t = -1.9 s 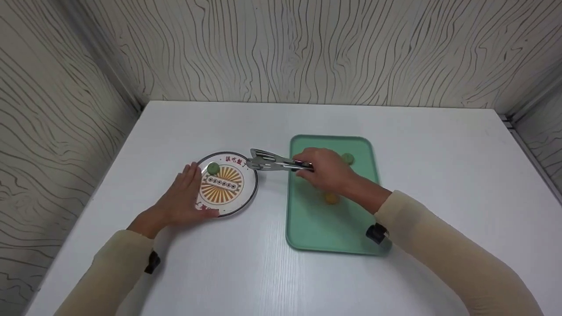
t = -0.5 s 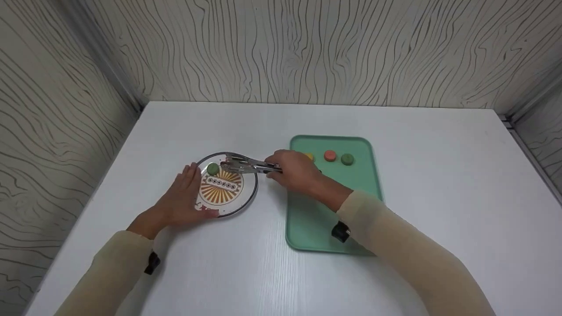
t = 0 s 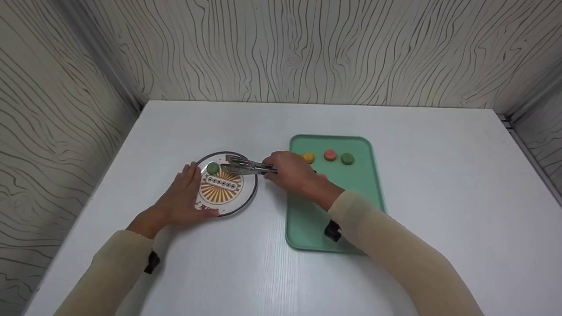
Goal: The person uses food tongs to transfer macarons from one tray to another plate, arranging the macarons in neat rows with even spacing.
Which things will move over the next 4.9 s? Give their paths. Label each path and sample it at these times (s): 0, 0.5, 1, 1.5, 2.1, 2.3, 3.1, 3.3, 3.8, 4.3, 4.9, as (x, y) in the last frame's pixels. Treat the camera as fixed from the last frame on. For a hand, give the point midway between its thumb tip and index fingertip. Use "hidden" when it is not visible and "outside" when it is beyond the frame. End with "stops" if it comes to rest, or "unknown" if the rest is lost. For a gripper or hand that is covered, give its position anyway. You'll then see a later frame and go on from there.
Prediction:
metal food tongs: (251, 167) (249, 167) (247, 167) (247, 167) (249, 166) (252, 166) (266, 169) (269, 169) (275, 167) (287, 163) (308, 165)
right hand: (271, 179) (268, 180) (265, 179) (267, 180) (268, 180) (270, 179) (284, 180) (286, 179) (293, 176) (303, 175) (322, 179)

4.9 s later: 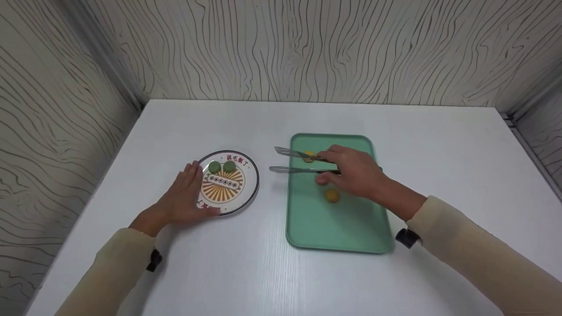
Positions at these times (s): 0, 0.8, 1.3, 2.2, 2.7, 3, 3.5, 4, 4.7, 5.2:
metal food tongs: (309, 163) (332, 158) (347, 158) (367, 159) stops
right hand: (323, 177) (346, 171) (364, 172) (385, 176) stops

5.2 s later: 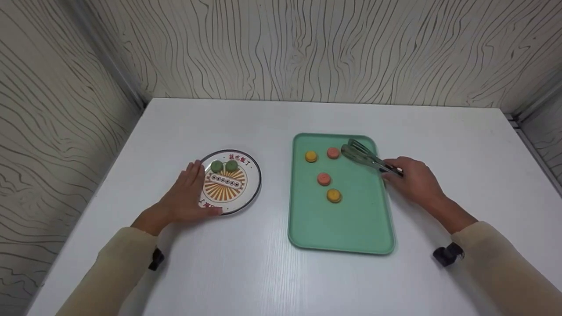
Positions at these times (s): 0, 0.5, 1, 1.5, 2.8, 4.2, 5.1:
metal food tongs: (373, 159) (373, 157) (373, 153) (370, 151) (357, 149) (325, 153) (305, 155)
green macaron: (350, 147) (350, 146) (348, 141) (344, 139) (329, 138) (297, 144) (279, 147)
right hand: (389, 177) (390, 175) (391, 171) (387, 169) (374, 168) (343, 168) (325, 170)

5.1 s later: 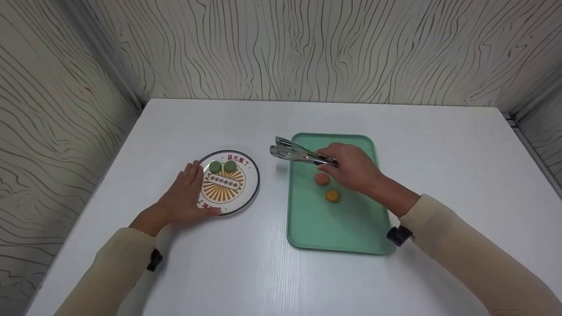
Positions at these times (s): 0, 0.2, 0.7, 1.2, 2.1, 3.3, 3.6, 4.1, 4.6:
metal food tongs: (304, 154) (298, 155) (287, 157) (279, 158) (267, 165) (266, 164) (266, 164) (268, 164) (273, 164)
green macaron: (278, 147) (272, 148) (261, 152) (253, 153) (243, 162) stops
right hand: (323, 170) (317, 170) (305, 172) (297, 174) (286, 180) (285, 179) (285, 180) (288, 179) (291, 177)

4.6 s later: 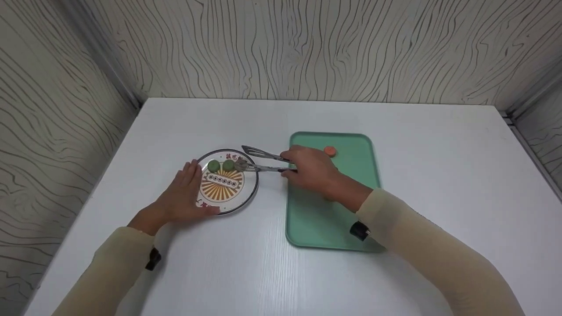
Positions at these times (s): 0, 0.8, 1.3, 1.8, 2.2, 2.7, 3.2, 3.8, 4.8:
metal food tongs: (271, 162) (292, 162) (302, 166) (313, 169) (324, 173) (339, 180) (347, 184) (359, 187) (361, 192)
right hand: (289, 176) (308, 176) (319, 179) (330, 185) (340, 187) (354, 192) (363, 194) (376, 199) (377, 204)

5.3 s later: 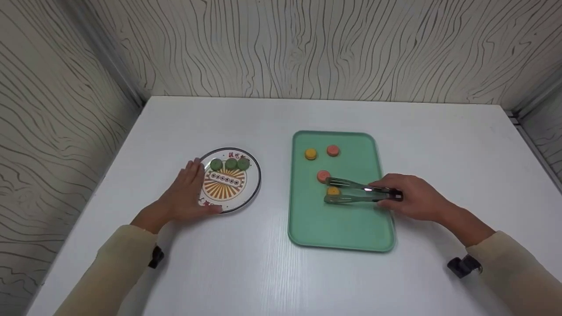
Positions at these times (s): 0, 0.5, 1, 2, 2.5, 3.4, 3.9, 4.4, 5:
metal food tongs: (364, 192) (362, 192) (361, 192) (362, 191) (362, 192) (360, 190) (360, 187) (356, 183) (348, 176)
yellow macaron: (334, 192) (334, 192) (334, 192) (333, 190) (332, 190) (331, 189) (331, 187) (326, 181) (318, 175)
right hand: (379, 204) (377, 205) (377, 205) (378, 204) (377, 204) (377, 203) (377, 200) (374, 195) (366, 187)

